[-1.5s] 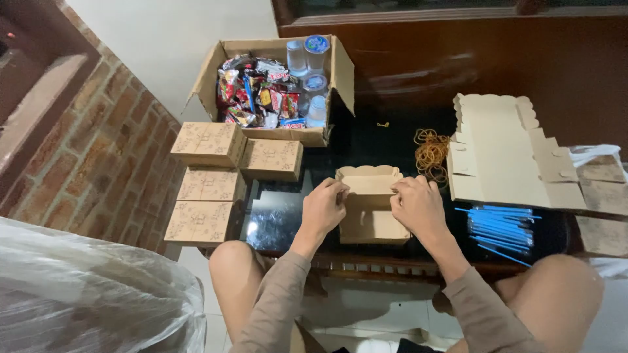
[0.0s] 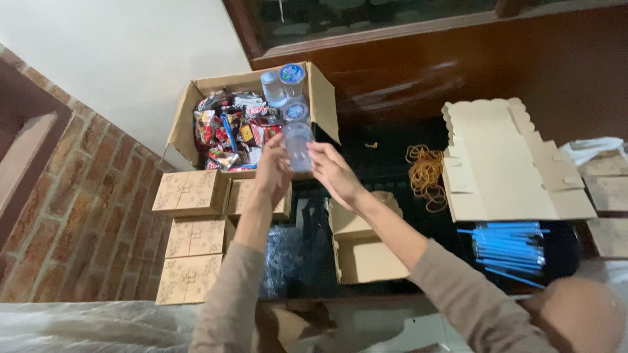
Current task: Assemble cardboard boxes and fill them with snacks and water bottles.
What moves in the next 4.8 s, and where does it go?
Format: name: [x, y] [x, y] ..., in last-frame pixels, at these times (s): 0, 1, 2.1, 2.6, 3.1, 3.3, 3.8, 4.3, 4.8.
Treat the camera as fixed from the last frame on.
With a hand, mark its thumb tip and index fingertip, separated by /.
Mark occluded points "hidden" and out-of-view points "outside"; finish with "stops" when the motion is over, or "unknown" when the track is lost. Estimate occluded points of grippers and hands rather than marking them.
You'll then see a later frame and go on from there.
clear plastic water cup: [298, 147] [384, 238] [382, 245] [381, 241] [380, 241] [378, 240] [379, 255] stops
left hand: [297, 148]/[288, 127] [380, 230]/[363, 220] [386, 243]/[374, 229] [383, 247]/[376, 230] [383, 249]/[378, 231] [380, 249]/[376, 231] [315, 208]/[316, 194] [261, 162]/[260, 150] [256, 161]/[257, 160]
right hand: [310, 151]/[305, 141] [382, 276]/[380, 215] [392, 275]/[377, 222] [392, 262]/[381, 229] [391, 261]/[381, 230] [390, 262]/[380, 231] [352, 218]/[347, 198] [277, 149]/[273, 137] [282, 150]/[283, 149]

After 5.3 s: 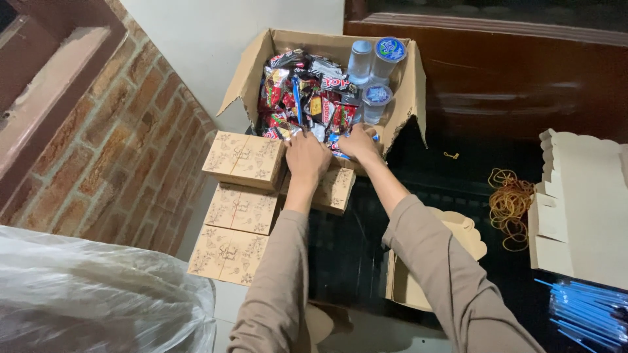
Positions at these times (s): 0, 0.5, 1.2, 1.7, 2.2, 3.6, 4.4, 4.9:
red snack packet: hidden hidden [326, 148] [374, 162] [459, 284] [440, 277] [419, 268] [420, 272]
left hand: [319, 144]/[311, 140] [322, 146]/[318, 145] [317, 158]/[326, 151] [368, 147]/[371, 129] [442, 284]/[460, 283] [441, 304]/[419, 271] [391, 271]/[391, 263] [395, 271]/[395, 277]
right hand: [341, 137]/[358, 127] [342, 135]/[345, 129] [330, 153]/[328, 142] [388, 163]/[381, 156] [468, 290]/[465, 259] [455, 284]/[448, 263] [436, 292]/[423, 277] [431, 300]/[426, 289]

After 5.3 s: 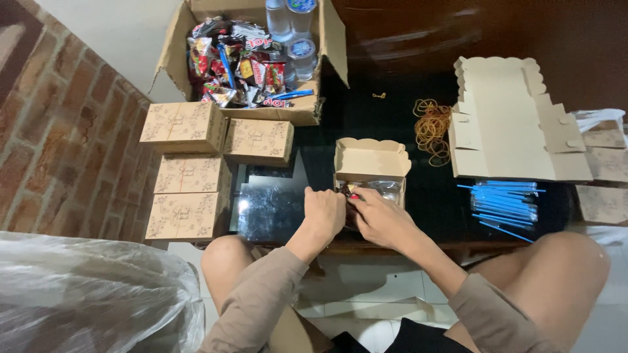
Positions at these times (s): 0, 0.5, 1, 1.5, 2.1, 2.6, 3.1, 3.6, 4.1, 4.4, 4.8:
brown, pink and yellow biscuit packet: [252, 71] [252, 71] [252, 71] [263, 83] [353, 156] [361, 190] [355, 202] [353, 196] [351, 196] [351, 198] [343, 198]
left hand: [333, 209]/[332, 214] [293, 132]/[296, 132] [251, 85]/[250, 85] [256, 70]/[252, 79] [343, 162]/[336, 146] [350, 184]/[344, 191] [342, 199]/[334, 204] [339, 203]/[333, 197] [334, 205]/[337, 191] [337, 193]/[336, 188] [275, 110]/[269, 102]
right hand: [360, 214]/[353, 205] [333, 157]/[326, 142] [283, 84]/[283, 79] [270, 82]/[271, 81] [364, 155]/[362, 147] [373, 184]/[366, 171] [365, 192]/[360, 179] [359, 198]/[358, 189] [359, 194]/[356, 191] [359, 193]/[355, 190] [315, 119]/[308, 110]

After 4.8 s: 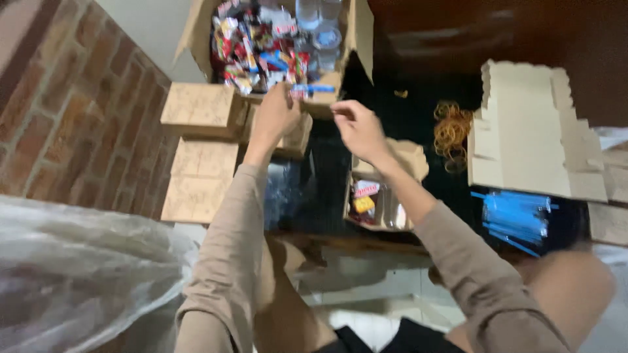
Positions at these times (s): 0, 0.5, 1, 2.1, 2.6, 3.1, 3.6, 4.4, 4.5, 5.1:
dark wafer packet with red and white lettering: [298, 94] [292, 95] [305, 83] [374, 195] [366, 202] stops
long blue snack stick packet: hidden hidden [325, 159] [325, 159] [325, 159] [338, 194] [338, 202] [375, 171] [384, 173] [389, 188]
left hand: [298, 102]/[292, 93] [288, 95]/[282, 97] [299, 77]/[293, 70] [369, 186]/[367, 176] [353, 192]/[357, 189] [321, 166]/[325, 161] [326, 177]/[325, 162] [338, 166]/[338, 152] [346, 171]/[347, 156] [360, 209]/[362, 190]
right hand: [338, 116]/[332, 106] [291, 100]/[300, 95] [309, 90]/[309, 76] [373, 208]/[373, 177] [373, 211]/[367, 187] [341, 245]/[335, 220] [319, 262]/[331, 220] [369, 224]/[388, 173] [386, 213]/[399, 175] [390, 202]/[396, 170]

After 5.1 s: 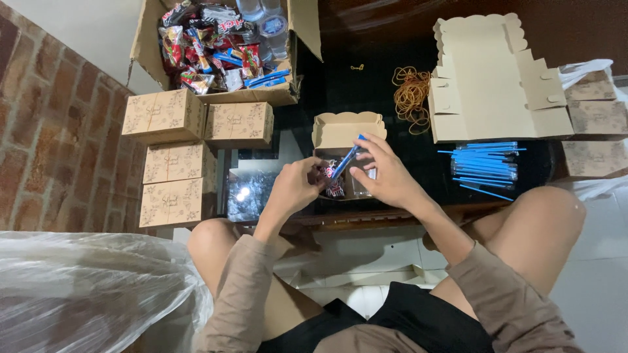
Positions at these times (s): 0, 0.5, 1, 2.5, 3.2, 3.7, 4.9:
long blue snack stick packet: [346, 159] [348, 191] [353, 193] stops
thin blue straw: [486, 192] [486, 192] [486, 192] [491, 195] [481, 189] [478, 178] [341, 160]
left hand: [325, 184]/[326, 167] [316, 189]/[328, 172] [329, 180]/[335, 173] [470, 186]/[464, 181] [459, 191]/[455, 189] [457, 182]/[448, 181] [320, 162]/[322, 161]
right hand: [352, 173]/[354, 141] [370, 188]/[366, 183] [371, 178]/[368, 174] [507, 171]/[507, 172] [510, 172]/[507, 174] [498, 176]/[498, 180] [358, 161]/[353, 157]

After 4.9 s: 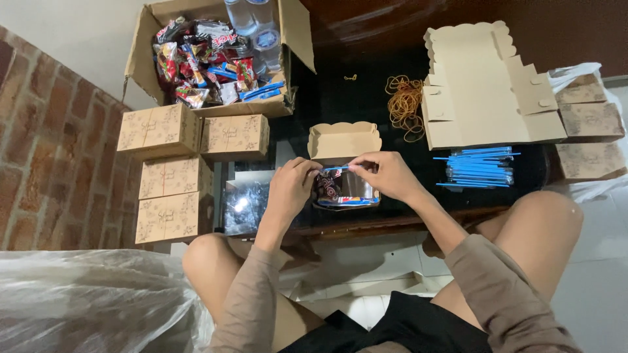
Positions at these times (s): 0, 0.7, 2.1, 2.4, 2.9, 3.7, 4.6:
left hand: [316, 171]/[318, 170] [314, 155]/[313, 154] [331, 213]/[322, 162] [330, 196]/[318, 157] [328, 197]/[316, 155] [323, 194]/[316, 161] [317, 195]/[316, 164]
right hand: [354, 169]/[348, 165] [371, 153]/[377, 146] [378, 208]/[364, 162] [381, 187]/[369, 150] [371, 188]/[369, 155] [369, 185]/[367, 155] [373, 190]/[370, 160]

